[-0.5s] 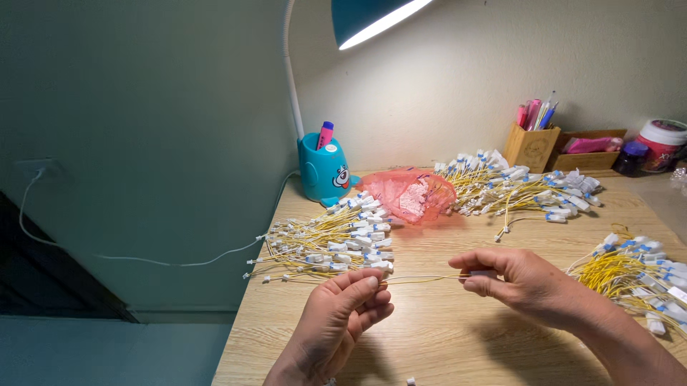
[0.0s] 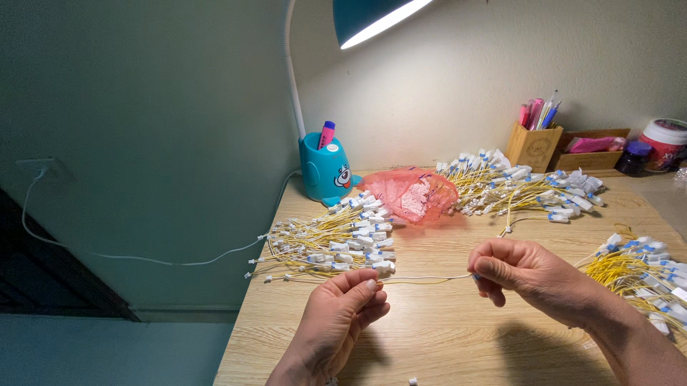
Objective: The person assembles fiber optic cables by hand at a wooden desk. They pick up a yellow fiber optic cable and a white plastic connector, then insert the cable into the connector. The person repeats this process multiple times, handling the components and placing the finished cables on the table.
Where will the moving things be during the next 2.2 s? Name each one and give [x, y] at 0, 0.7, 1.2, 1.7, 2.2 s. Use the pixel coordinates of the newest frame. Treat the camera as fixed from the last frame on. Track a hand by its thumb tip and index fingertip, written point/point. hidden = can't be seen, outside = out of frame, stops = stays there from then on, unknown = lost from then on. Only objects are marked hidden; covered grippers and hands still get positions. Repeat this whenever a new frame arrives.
yellow fiber cable with white and blue connector: [428, 279] [420, 274] [417, 275] [408, 278] [345, 255]
left hand: [377, 283]/[376, 275] [373, 282]/[368, 270] [368, 279]/[359, 267] [361, 279]/[347, 266] [302, 261]/[302, 253]
right hand: [478, 265]/[477, 281] [471, 255]/[463, 271] [463, 258]/[465, 277] [455, 263]/[457, 281] [387, 245]/[383, 254]

